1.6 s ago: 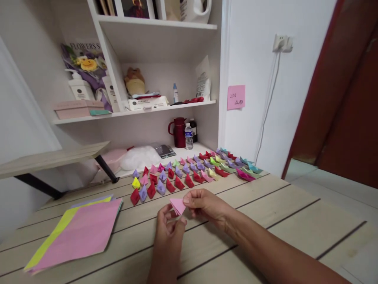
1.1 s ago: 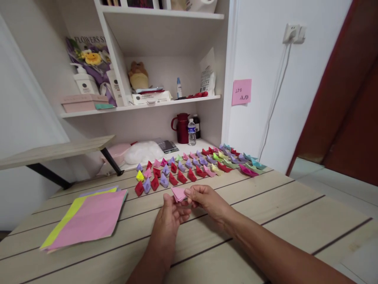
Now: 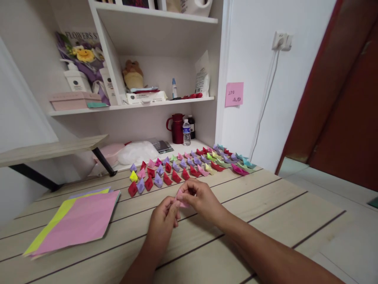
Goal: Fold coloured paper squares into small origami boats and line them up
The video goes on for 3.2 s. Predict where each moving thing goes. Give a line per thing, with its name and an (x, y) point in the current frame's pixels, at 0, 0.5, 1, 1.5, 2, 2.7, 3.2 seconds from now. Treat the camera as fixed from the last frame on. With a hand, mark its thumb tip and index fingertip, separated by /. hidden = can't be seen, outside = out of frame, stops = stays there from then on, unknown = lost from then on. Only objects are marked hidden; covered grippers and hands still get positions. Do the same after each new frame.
left hand: (180, 201)/(180, 212) (176, 196)/(182, 213) (175, 196)/(183, 213) (176, 197)/(185, 214) (177, 198)/(185, 214) (175, 195)/(175, 209) (172, 196)/(182, 193)
right hand: (176, 197)/(180, 199) (181, 189)/(173, 193) (177, 202)/(171, 200) (177, 201)/(171, 201) (180, 196)/(172, 199) (180, 209)/(173, 190) (184, 195)/(184, 193)

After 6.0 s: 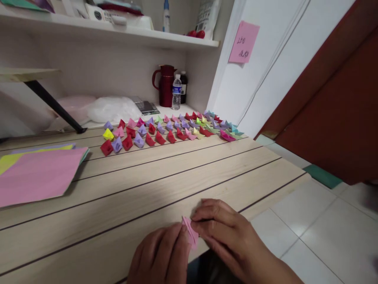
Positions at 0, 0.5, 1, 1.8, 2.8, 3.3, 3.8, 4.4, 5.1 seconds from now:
small folded pink origami boat: (190, 232) (192, 231) (189, 229) (193, 241) (165, 214) (165, 226) (169, 216) (170, 223) (172, 213)
left hand: (175, 246)/(185, 232) (182, 249)/(190, 231) (176, 261)/(189, 235) (181, 277)/(186, 250) (163, 221)/(160, 216) (155, 238)/(169, 233) (163, 226)/(155, 208) (167, 224)/(166, 240) (177, 228)/(178, 225)
right hand: (204, 235)/(191, 233) (211, 243)/(195, 241) (216, 263)/(198, 237) (205, 252)/(196, 230) (187, 209)/(177, 205) (178, 230)/(169, 240) (174, 217)/(181, 219) (173, 218)/(177, 218) (174, 202)/(174, 210)

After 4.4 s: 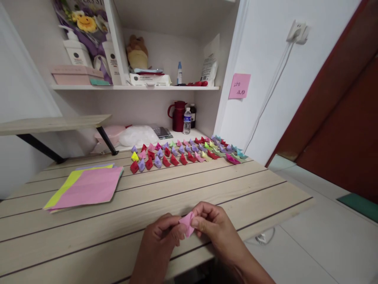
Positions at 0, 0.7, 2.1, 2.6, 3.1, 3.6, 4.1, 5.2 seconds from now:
small folded pink origami boat: (187, 224) (188, 218) (187, 218) (190, 218) (190, 219) (193, 211) (189, 213) (186, 224)
left hand: (185, 223)/(184, 238) (192, 231)/(193, 229) (184, 226)/(187, 227) (186, 228)/(188, 228) (177, 217)/(173, 218) (181, 221)/(183, 218) (189, 212)/(193, 224) (186, 214)/(183, 233)
right hand: (190, 218)/(192, 222) (190, 209)/(190, 216) (195, 224)/(185, 212) (195, 223)/(186, 211) (195, 219)/(186, 207) (197, 206)/(199, 191) (199, 220)/(194, 208) (195, 222)/(192, 219)

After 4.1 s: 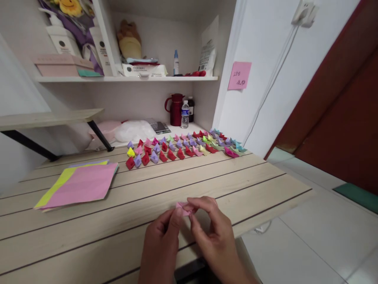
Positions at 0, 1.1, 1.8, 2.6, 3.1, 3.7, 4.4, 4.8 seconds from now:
small folded pink origami boat: (183, 209) (180, 221) (179, 220) (174, 218) (171, 222) (174, 225) (177, 225) (176, 230)
left hand: (183, 209)/(188, 220) (179, 211)/(177, 230) (177, 208)/(173, 233) (170, 227)/(170, 211) (168, 228)/(173, 221) (170, 228)/(173, 223) (169, 227)/(172, 227) (171, 234)/(173, 231)
right hand: (194, 216)/(188, 204) (190, 218)/(186, 216) (188, 220)/(185, 223) (184, 218)/(181, 225) (181, 221)/(178, 228) (181, 219)/(177, 225) (179, 223)/(174, 223) (181, 227)/(179, 229)

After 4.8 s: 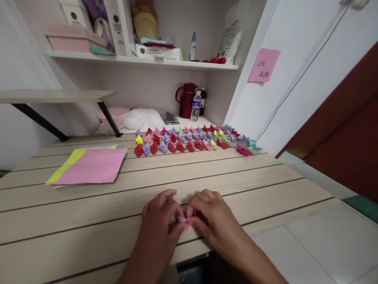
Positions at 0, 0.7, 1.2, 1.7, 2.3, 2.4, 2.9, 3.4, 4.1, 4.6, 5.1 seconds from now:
small folded pink origami boat: (185, 221) (187, 225) (186, 222) (184, 222) (187, 219) (187, 220) (186, 219) (187, 220) (184, 234) (188, 229) (195, 223)
left hand: (179, 223)/(182, 221) (176, 225)/(184, 224) (172, 226)/(180, 224) (172, 223)/(181, 224) (182, 223)/(186, 221) (181, 224)/(186, 222) (178, 223)/(184, 226) (181, 224)/(182, 227) (183, 236)/(185, 228) (184, 229)/(187, 225) (182, 229)/(187, 226)
right hand: (191, 218)/(189, 220) (192, 223)/(187, 224) (191, 219)/(184, 221) (187, 217)/(184, 221) (187, 211)/(191, 222) (187, 212)/(191, 223) (189, 215)/(192, 225) (189, 228)/(189, 227) (195, 228)/(190, 236) (196, 226)/(197, 228) (191, 228)/(189, 218)

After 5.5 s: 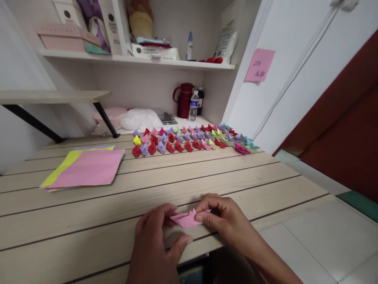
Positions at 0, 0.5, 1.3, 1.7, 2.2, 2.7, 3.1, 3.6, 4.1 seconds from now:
small folded pink origami boat: (188, 219) (191, 223) (187, 228) (187, 225) (185, 224) (186, 222) (191, 223) (194, 227) (196, 229)
left hand: (179, 234)/(173, 211) (176, 224)/(179, 228) (180, 232)/(183, 238) (182, 230)/(183, 234) (181, 228)/(182, 232) (182, 228)/(184, 224) (181, 230)/(186, 233) (181, 235)/(189, 237) (185, 234)/(187, 231)
right hand: (194, 215)/(196, 219) (195, 218)/(197, 224) (193, 228)/(192, 228) (195, 228)/(195, 229) (193, 225)/(194, 231) (193, 225)/(194, 230) (193, 224)/(197, 225) (192, 231)/(193, 226) (196, 228)/(198, 231)

